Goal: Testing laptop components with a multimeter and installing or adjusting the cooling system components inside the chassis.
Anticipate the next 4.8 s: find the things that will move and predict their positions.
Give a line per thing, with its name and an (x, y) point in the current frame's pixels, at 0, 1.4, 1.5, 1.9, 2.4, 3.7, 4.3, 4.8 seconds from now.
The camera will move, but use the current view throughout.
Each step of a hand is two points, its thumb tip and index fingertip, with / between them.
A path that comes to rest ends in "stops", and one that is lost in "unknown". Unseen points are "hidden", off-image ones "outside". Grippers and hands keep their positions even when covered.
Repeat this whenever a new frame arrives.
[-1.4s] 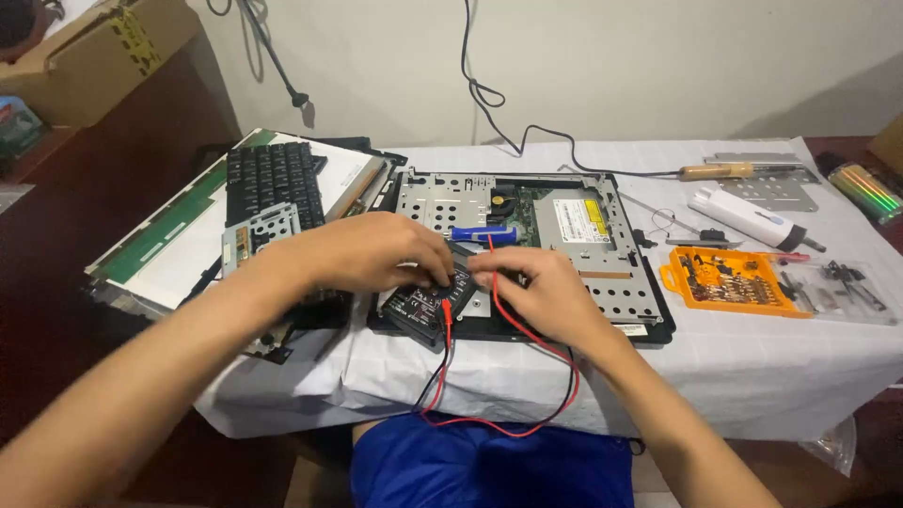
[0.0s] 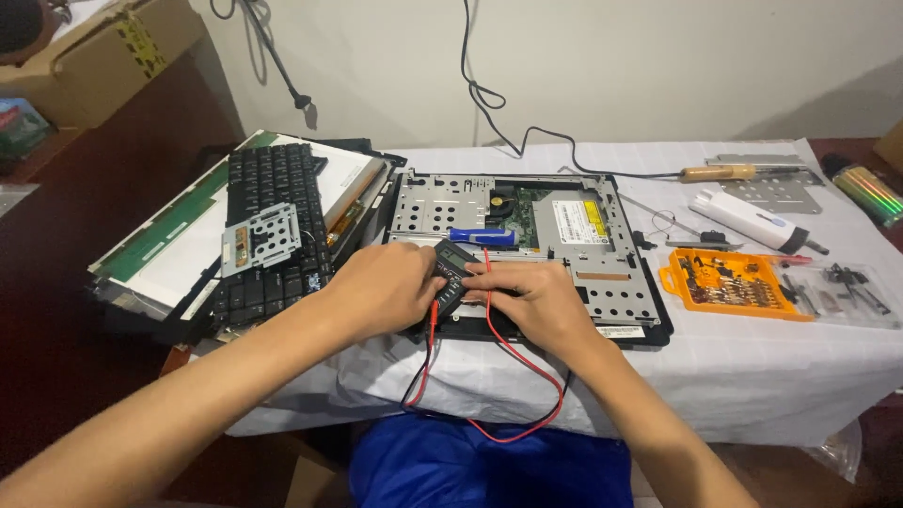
black multimeter with red and black leads: (446, 279) (437, 291) (437, 291) (468, 259) (885, 171) outside (869, 223) (869, 223)
left hand: (434, 279)/(419, 276) (505, 362)/(493, 339) (476, 339)/(405, 274) (478, 305)/(423, 249) (785, 414)/(780, 347) (789, 264)/(791, 222) (507, 242)/(506, 220) (530, 324)/(520, 275)
right hand: (473, 291)/(464, 284) (545, 333)/(544, 284) (546, 324)/(542, 278) (583, 294)/(536, 276) outside outside (807, 161)/(865, 134) (530, 323)/(542, 272)

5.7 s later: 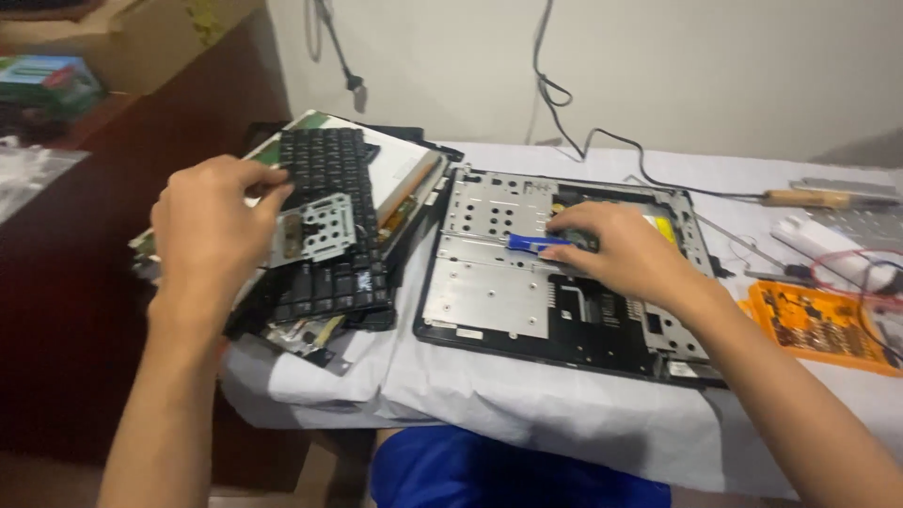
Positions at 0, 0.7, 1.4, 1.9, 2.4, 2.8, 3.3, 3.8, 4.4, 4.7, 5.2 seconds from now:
blue-handled screwdriver: (536, 246) (666, 193) (817, 181) (795, 184) (783, 189) (703, 198) (710, 197) (719, 206) (565, 109) (553, 114) (551, 123)
silver and black laptop top frame: (562, 271) (579, 272) (603, 274) (595, 271) (490, 192) (307, 202) (288, 226) (293, 227) (284, 233) stops
left hand: (282, 190)/(284, 180) (553, 300)/(560, 279) (630, 267)/(630, 252) (649, 264)/(631, 261) (550, 165)/(552, 159) (353, 157)/(344, 168) (331, 167)/(317, 188) (388, 158)/(370, 137) (545, 170)/(553, 164) (536, 170)/(541, 173) (539, 169)/(545, 173)
right hand: (544, 253)/(547, 230) (677, 195)/(666, 186) (823, 193)/(804, 187) (797, 198)/(778, 191) (788, 198)/(766, 192) (730, 203)/(713, 207) (737, 194)/(723, 207) (755, 190)/(727, 194) (550, 89)/(575, 94) (532, 104)/(552, 102) (534, 126)/(551, 114)

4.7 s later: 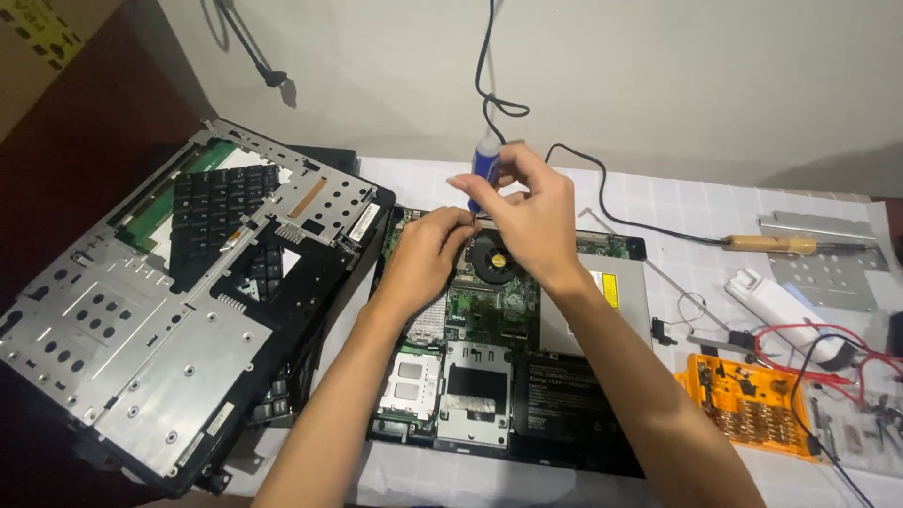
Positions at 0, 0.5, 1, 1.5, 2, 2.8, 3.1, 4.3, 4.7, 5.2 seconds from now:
blue-handled screwdriver: (483, 178) (486, 176) (486, 175) (485, 180) (483, 174) (486, 194) (478, 187) (475, 183) (476, 182) (497, 194)
right hand: (452, 177)/(480, 168) (461, 190)/(484, 170) (463, 194)/(476, 171) (465, 197)/(481, 175) (476, 193)/(470, 159) (448, 214)/(455, 188) (449, 217)/(460, 184) (455, 211)/(464, 171) (448, 215)/(456, 185) (454, 217)/(458, 184)

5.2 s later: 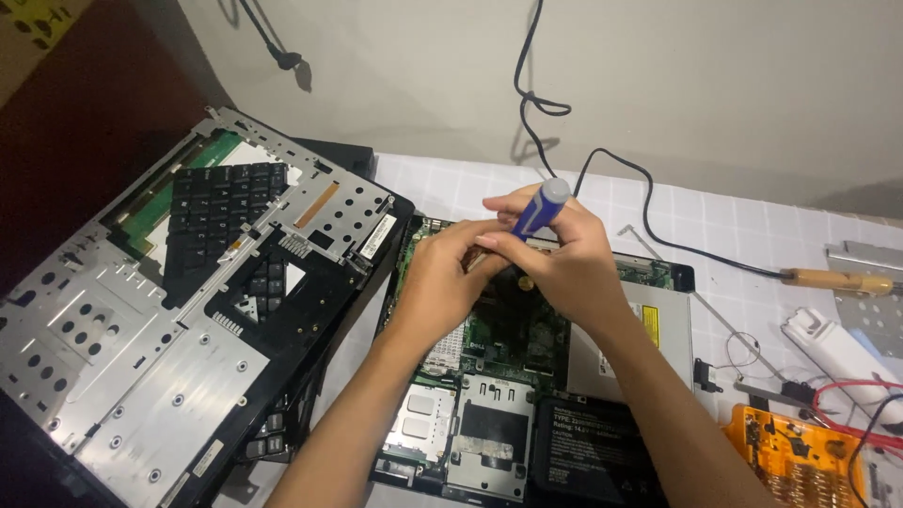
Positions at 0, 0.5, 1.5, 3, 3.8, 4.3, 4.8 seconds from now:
blue-handled screwdriver: (536, 214) (503, 191) (491, 195) (454, 180) stops
left hand: (507, 264)/(515, 237) (496, 255)/(498, 246) (498, 246)/(496, 235) (476, 238)/(478, 235) stops
right hand: (484, 238)/(491, 201) (484, 225)/(493, 189) (479, 233)/(494, 187) (495, 257)/(503, 265) (505, 249)/(507, 261) (509, 252)/(503, 264) (514, 276)/(505, 263)

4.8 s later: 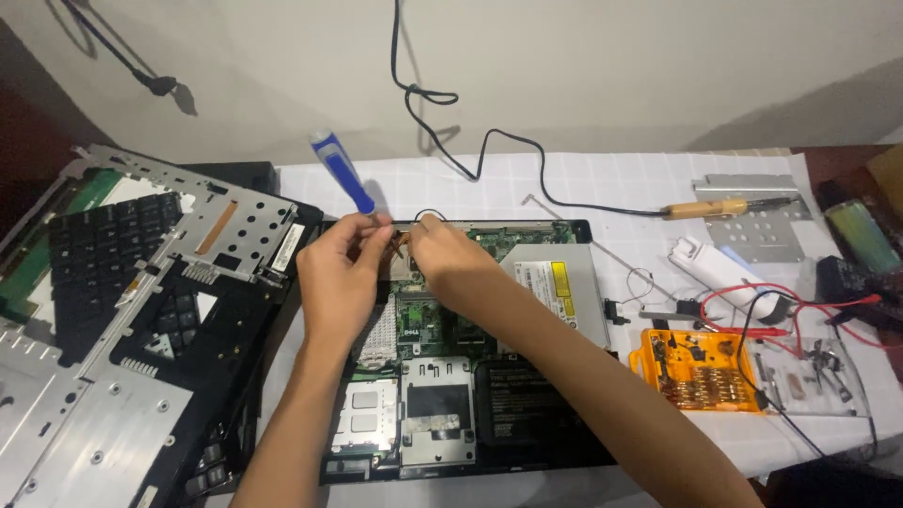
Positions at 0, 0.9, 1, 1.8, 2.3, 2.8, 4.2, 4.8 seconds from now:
blue-handled screwdriver: (347, 179) (377, 185) (377, 186) (399, 192) (395, 193) (399, 202) (396, 186) (408, 197)
left hand: (387, 233)/(389, 228) (401, 239)/(404, 237) (401, 241)/(404, 237) (408, 250)/(405, 243) (415, 258)/(413, 250) (420, 259)/(408, 244) (413, 253)/(405, 244) (413, 256)/(411, 248)
right hand: (435, 262)/(424, 251) (417, 242)/(417, 242) (418, 240)/(416, 241) (378, 228)/(394, 196) (393, 223)/(384, 207) (370, 246)/(377, 203) (380, 230)/(379, 183) (380, 233)/(382, 202)

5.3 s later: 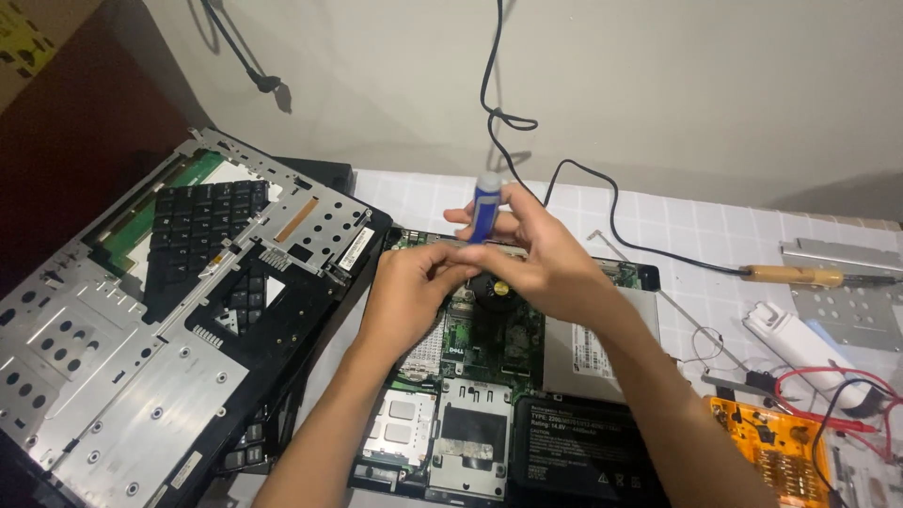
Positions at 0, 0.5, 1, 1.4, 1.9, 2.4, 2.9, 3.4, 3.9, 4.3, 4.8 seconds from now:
blue-handled screwdriver: (484, 213) (489, 218) (486, 217) (485, 220) (476, 214) (479, 222) (481, 225) (478, 226) (486, 224) (478, 211) (458, 228)
left hand: (469, 276)/(471, 263) (478, 274)/(479, 261) (484, 272)/(487, 253) (473, 277)/(475, 267) (483, 272)/(469, 274) (485, 272)/(480, 256) (482, 272)/(471, 278) (482, 275)/(468, 279) (473, 272)/(477, 264) (477, 273)/(473, 254) (476, 275)/(482, 242)
right hand: (462, 255)/(465, 212) (479, 247)/(466, 206) (480, 239)/(480, 192) (470, 236)/(476, 186) (458, 243)/(467, 194) (480, 231)/(455, 194) (468, 235)/(457, 200) (475, 239)/(456, 196) (499, 220)/(472, 191) (458, 234)/(473, 190) (448, 252)/(440, 212)

